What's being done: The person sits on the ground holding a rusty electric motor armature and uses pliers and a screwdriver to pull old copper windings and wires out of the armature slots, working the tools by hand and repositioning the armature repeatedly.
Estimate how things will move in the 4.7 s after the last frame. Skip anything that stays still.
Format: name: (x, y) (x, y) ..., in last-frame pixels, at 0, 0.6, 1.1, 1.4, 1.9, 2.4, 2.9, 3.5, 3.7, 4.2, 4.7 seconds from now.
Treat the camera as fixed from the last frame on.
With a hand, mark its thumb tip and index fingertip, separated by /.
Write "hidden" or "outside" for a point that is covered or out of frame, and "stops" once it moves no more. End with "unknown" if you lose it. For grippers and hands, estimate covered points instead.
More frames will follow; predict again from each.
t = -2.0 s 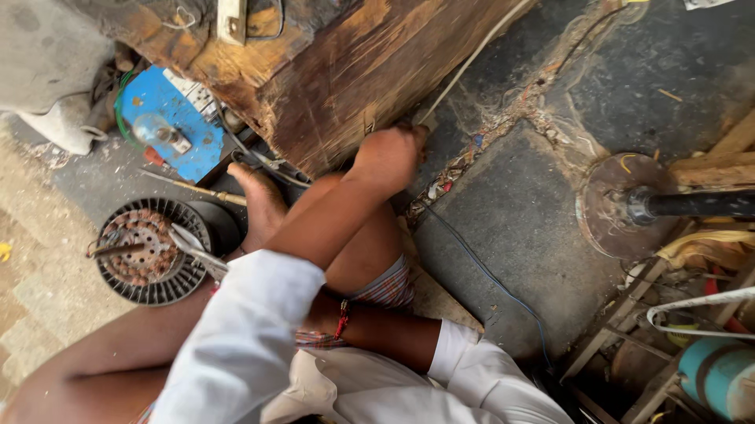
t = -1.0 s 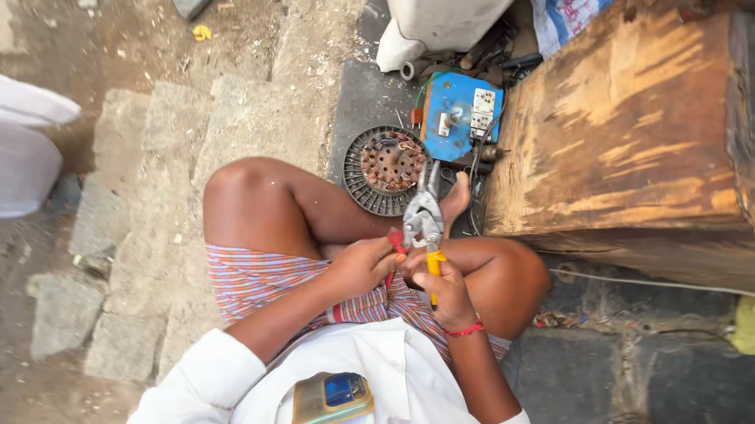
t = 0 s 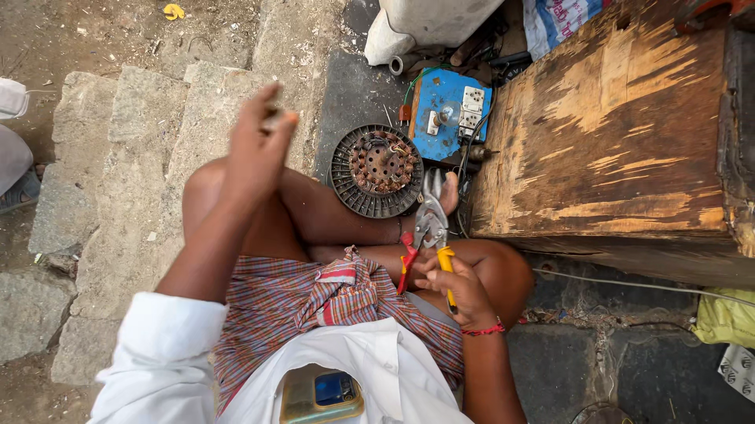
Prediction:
metal snips with red and yellow handles: (429, 232) (399, 234) (453, 203) (445, 183) (432, 191) (431, 222) (428, 238) (426, 231) (428, 232) (425, 231) (434, 230)
left hand: (297, 124)/(281, 95) (336, 150)/(325, 131) (343, 142)/(327, 116) (396, 155)/(374, 111) (393, 143)/(386, 127) (381, 167)/(381, 142) (390, 169)/(393, 146) (372, 154)/(378, 128) (369, 165)/(382, 144) (391, 161)/(392, 138) (370, 130)/(379, 125)
right hand: (433, 273)/(428, 267) (406, 270)/(397, 262) (449, 244)/(447, 241) (439, 224)/(437, 222) (422, 225)/(418, 216) (430, 268)/(427, 266) (441, 273)/(430, 262) (442, 267)/(435, 262) (442, 269)/(434, 260) (441, 268)/(432, 258) (448, 267)/(440, 256)

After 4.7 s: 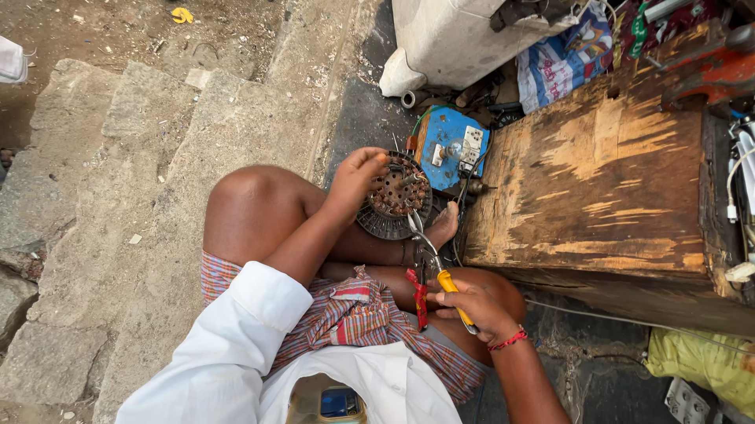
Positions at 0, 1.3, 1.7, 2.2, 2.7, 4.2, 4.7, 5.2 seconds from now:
metal snips with red and yellow handles: (427, 257) (438, 249) (439, 244) (435, 244) (418, 249) hidden hidden (417, 230)
left hand: (380, 157)/(386, 153) (395, 218)/(396, 213) (395, 218)/(397, 213) (398, 219)/(398, 214) (390, 218)/(392, 210) (399, 201)/(390, 199) unknown
right hand: (440, 294)/(430, 283) (453, 277)/(461, 283) (462, 273)/(470, 276) (453, 273)/(458, 278) (425, 278)/(420, 282) unknown

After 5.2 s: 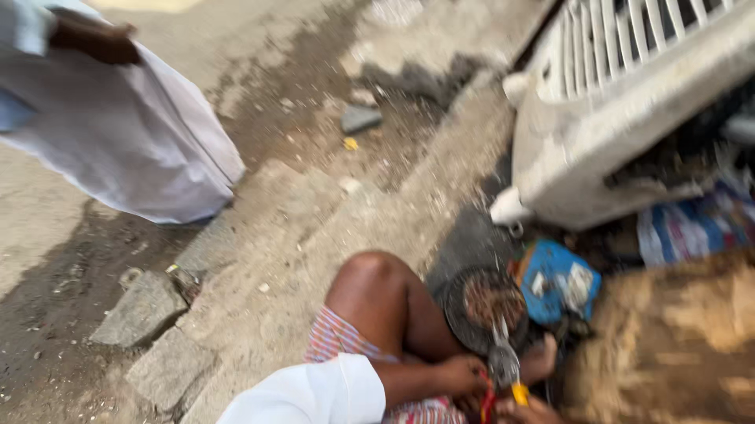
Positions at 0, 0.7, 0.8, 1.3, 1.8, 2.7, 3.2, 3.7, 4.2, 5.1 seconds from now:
metal snips with red and yellow handles: (505, 367) (483, 387) (481, 386) (476, 389) (484, 387) (499, 389) (491, 386) (498, 379) stops
round rusty motor armature with copper windings: (492, 300) (492, 300) (492, 300) (492, 309) (485, 311) (485, 316) (484, 314) (485, 310) (482, 306) (488, 309)
left hand: (494, 379)/(494, 378) (479, 412)/(481, 408) (466, 391)/(465, 387) (458, 327)/(479, 304) (470, 317)/(480, 293) (479, 318)/(493, 307) (478, 315)/(494, 305) (478, 314)/(493, 296) (486, 419)/(487, 422) (490, 314)/(504, 295)
right hand: (510, 405)/(500, 407) outside outside outside/(473, 421) outside (505, 422)/outside (485, 417)/outside (495, 423)/(494, 423) (506, 418)/(501, 415) outside/(494, 403)

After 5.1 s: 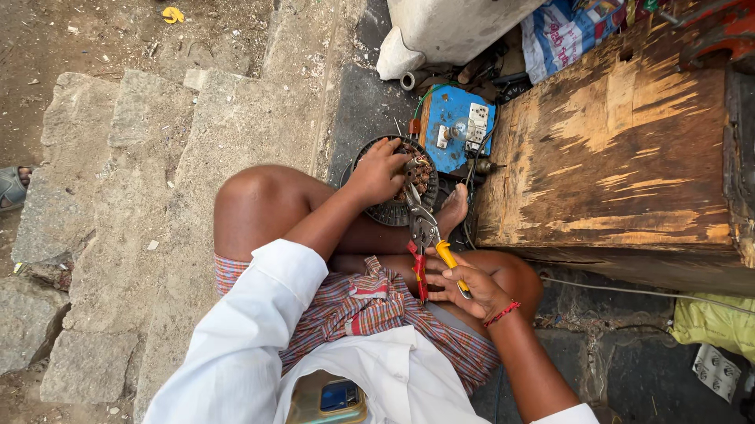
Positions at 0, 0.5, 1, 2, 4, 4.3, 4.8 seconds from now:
metal snips with red and yellow handles: (423, 228) (434, 228) (433, 234) (427, 228) (429, 204) (413, 230) (409, 234)
left hand: (403, 175)/(412, 152) (409, 176)/(413, 156) (406, 177)/(409, 160) (406, 174)/(405, 158) (422, 153)/(418, 140) (399, 174)/(397, 163) (406, 171)/(401, 162)
right hand: (445, 273)/(424, 250) (460, 272)/(442, 251) (447, 277)/(434, 255) (446, 254)/(442, 256) (441, 221)/(438, 231) (427, 253)/(421, 259) (426, 252)/(418, 267)

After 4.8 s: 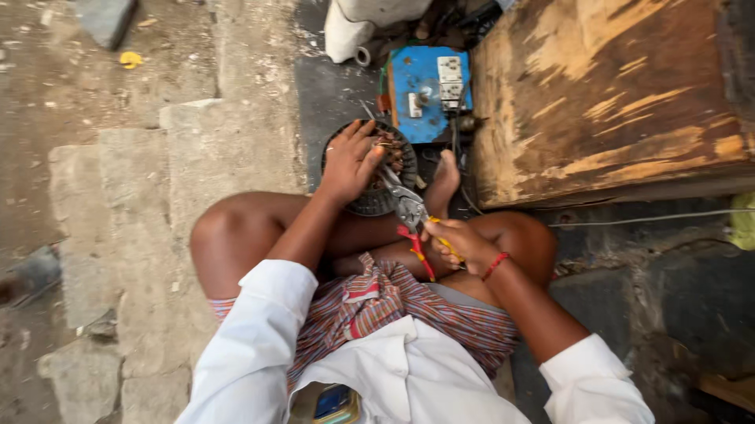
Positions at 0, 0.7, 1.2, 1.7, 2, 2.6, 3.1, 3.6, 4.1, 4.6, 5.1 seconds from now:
metal snips with red and yellow handles: (410, 210) (421, 208) (424, 209) (419, 205) (424, 207) (428, 204) (430, 204) (439, 204) (430, 200) (441, 200) (442, 204)
left hand: (385, 149)/(381, 140) (388, 151)/(388, 141) (391, 156)/(388, 148) (387, 141)/(385, 137) (391, 143)/(388, 138) (394, 144)/(393, 140) (393, 148)/(388, 140) (393, 150)/(387, 145) (387, 146)/(381, 140) (394, 146)/(388, 139) (400, 147)/(393, 141)
right hand: (432, 223)/(429, 241) (428, 228)/(450, 232) (429, 230)/(449, 232) (431, 229)/(435, 230) (448, 228)/(435, 227) (450, 222)/(452, 238) (441, 230)/(459, 233) (448, 226)/(468, 223) (443, 225)/(455, 214) (448, 224)/(460, 217) (443, 227)/(459, 226)

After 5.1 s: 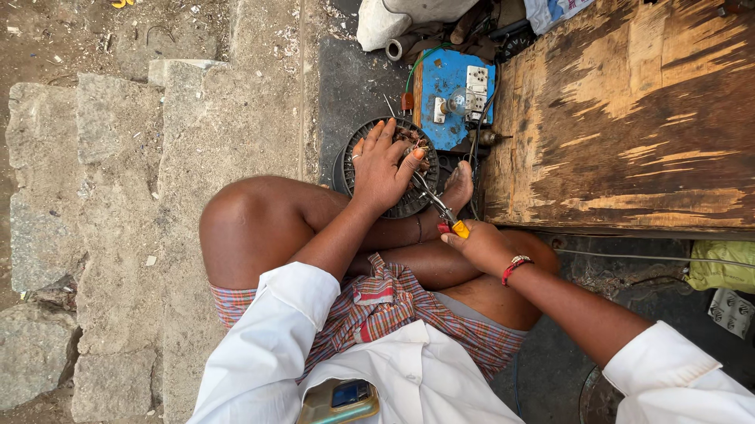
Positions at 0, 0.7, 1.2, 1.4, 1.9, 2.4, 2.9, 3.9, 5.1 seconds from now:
metal snips with red and yellow handles: (445, 213) (455, 189) (450, 197) (444, 200) (425, 219) (432, 217) (458, 179) (403, 227) (441, 204)
left hand: (420, 152)/(409, 144) (419, 139)/(408, 132) (423, 148)/(406, 126) (418, 151)/(405, 131) (408, 160)/(401, 138) (418, 159)/(402, 128) (419, 146)/(403, 126) (406, 159)/(392, 133) (413, 150)/(400, 129)
right hand: (443, 236)/(457, 237) (486, 207)/(493, 206) (462, 216)/(479, 212) (449, 219)/(468, 220) (428, 240)/(440, 255) (428, 240)/(438, 242) (497, 184)/(502, 182) (400, 249)/(405, 271) (443, 231)/(459, 230)

